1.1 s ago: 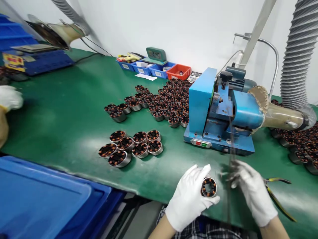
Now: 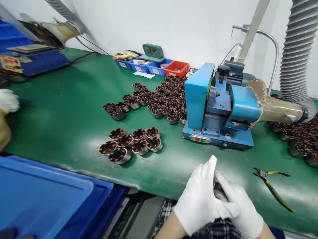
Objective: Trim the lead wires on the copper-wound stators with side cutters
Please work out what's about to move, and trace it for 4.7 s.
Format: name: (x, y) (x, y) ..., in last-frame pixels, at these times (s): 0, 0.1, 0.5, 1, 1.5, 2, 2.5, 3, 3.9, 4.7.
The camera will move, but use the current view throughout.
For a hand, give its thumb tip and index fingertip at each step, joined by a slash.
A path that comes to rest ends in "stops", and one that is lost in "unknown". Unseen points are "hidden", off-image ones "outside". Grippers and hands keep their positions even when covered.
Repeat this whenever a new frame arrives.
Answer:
copper-wound stator: (216, 186) (212, 183) (217, 184) (218, 183) (207, 181) (212, 198) (214, 196) (212, 193) (210, 183) (212, 184)
left hand: (234, 213)/(215, 158) (230, 204)/(216, 158) (216, 184)/(218, 188) (216, 185)/(219, 184) (213, 187)/(212, 169) (207, 212)/(226, 210) (214, 204)/(219, 179) (218, 207)/(223, 195) (215, 193)/(216, 176) (220, 191)/(221, 174)
right hand: (218, 190)/(209, 173) (218, 188)/(209, 174) (225, 178)/(226, 189) (223, 185)/(216, 182) (224, 180)/(215, 182) (226, 185)/(223, 195) (229, 191)/(224, 197) (225, 190)/(223, 197) (228, 180)/(222, 184) (265, 185)/(271, 169)

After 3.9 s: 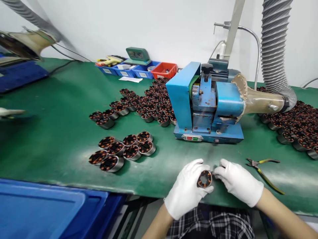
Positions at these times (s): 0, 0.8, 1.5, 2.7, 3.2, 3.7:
yellow-handled side cutters: (260, 169) (260, 168) (235, 206) (248, 157) (307, 160) (273, 163)
left hand: (210, 188)/(210, 172) (213, 185)/(214, 169) (217, 189)/(222, 193) (195, 174)/(197, 175) unknown
right hand: (222, 174)/(216, 179) (258, 174)/(263, 159) (233, 218)/(229, 203) (253, 149)/(248, 147) (300, 157)/(297, 150) (270, 164)/(273, 157)

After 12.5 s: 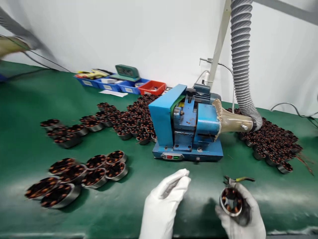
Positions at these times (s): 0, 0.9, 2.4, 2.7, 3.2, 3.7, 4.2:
copper-wound stator: (116, 171) (116, 171) (190, 199) (189, 197) (189, 198) (188, 196) (196, 201)
left hand: (191, 180)/(188, 174) (184, 204)/(187, 206) (201, 211)/(192, 183) (199, 210)/(191, 178) (202, 208)/(195, 190) (209, 230)/(195, 182) (213, 237)/(201, 181)
right hand: (223, 207)/(233, 189) (192, 214)/(189, 203) (227, 172)/(226, 170) (193, 196)/(190, 193) (205, 200)/(201, 204) (213, 218)/(201, 200) (204, 212)/(200, 186)

